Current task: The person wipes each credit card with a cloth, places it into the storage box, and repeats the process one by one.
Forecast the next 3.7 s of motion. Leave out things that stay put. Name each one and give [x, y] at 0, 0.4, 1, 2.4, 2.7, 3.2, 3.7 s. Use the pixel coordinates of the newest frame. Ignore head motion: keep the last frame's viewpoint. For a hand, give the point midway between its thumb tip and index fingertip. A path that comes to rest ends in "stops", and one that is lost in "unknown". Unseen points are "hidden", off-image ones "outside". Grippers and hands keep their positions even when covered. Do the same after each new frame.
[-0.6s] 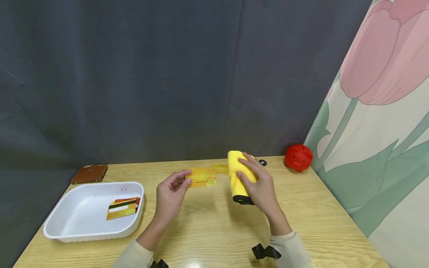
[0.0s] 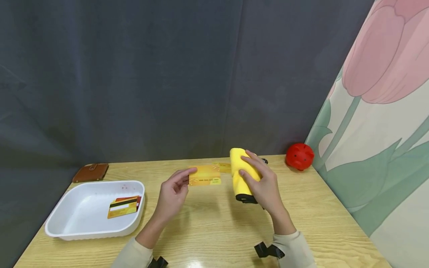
yellow cloth with black trim: [243, 176] [243, 176] [243, 176] [223, 188] [215, 192] [218, 190] [230, 182]
gold credit card: [205, 176] [206, 176] [201, 173] [201, 179] [197, 186] [199, 183] [206, 180]
left hand: [197, 177] [201, 178] [197, 181] [200, 178] [202, 180] stops
right hand: [245, 166] [245, 166] [244, 166] [224, 177] [214, 183] [217, 181] [230, 173]

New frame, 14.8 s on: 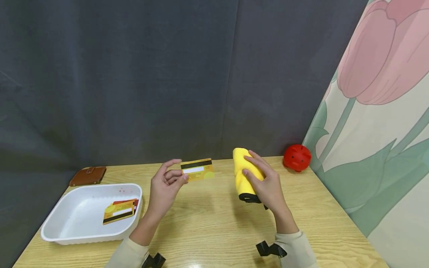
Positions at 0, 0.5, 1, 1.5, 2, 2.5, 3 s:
yellow cloth with black trim: [247, 175] [242, 177] [214, 193] [217, 190] [235, 180] [255, 172] [253, 172]
gold credit card: [198, 170] [201, 172] [195, 181] [199, 182] [208, 179] [171, 175] [118, 188]
left hand: [190, 170] [195, 174] [201, 179] [205, 182] [201, 181] [163, 175] [112, 185]
right hand: [248, 164] [242, 167] [213, 182] [216, 180] [235, 170] [256, 160] [255, 161]

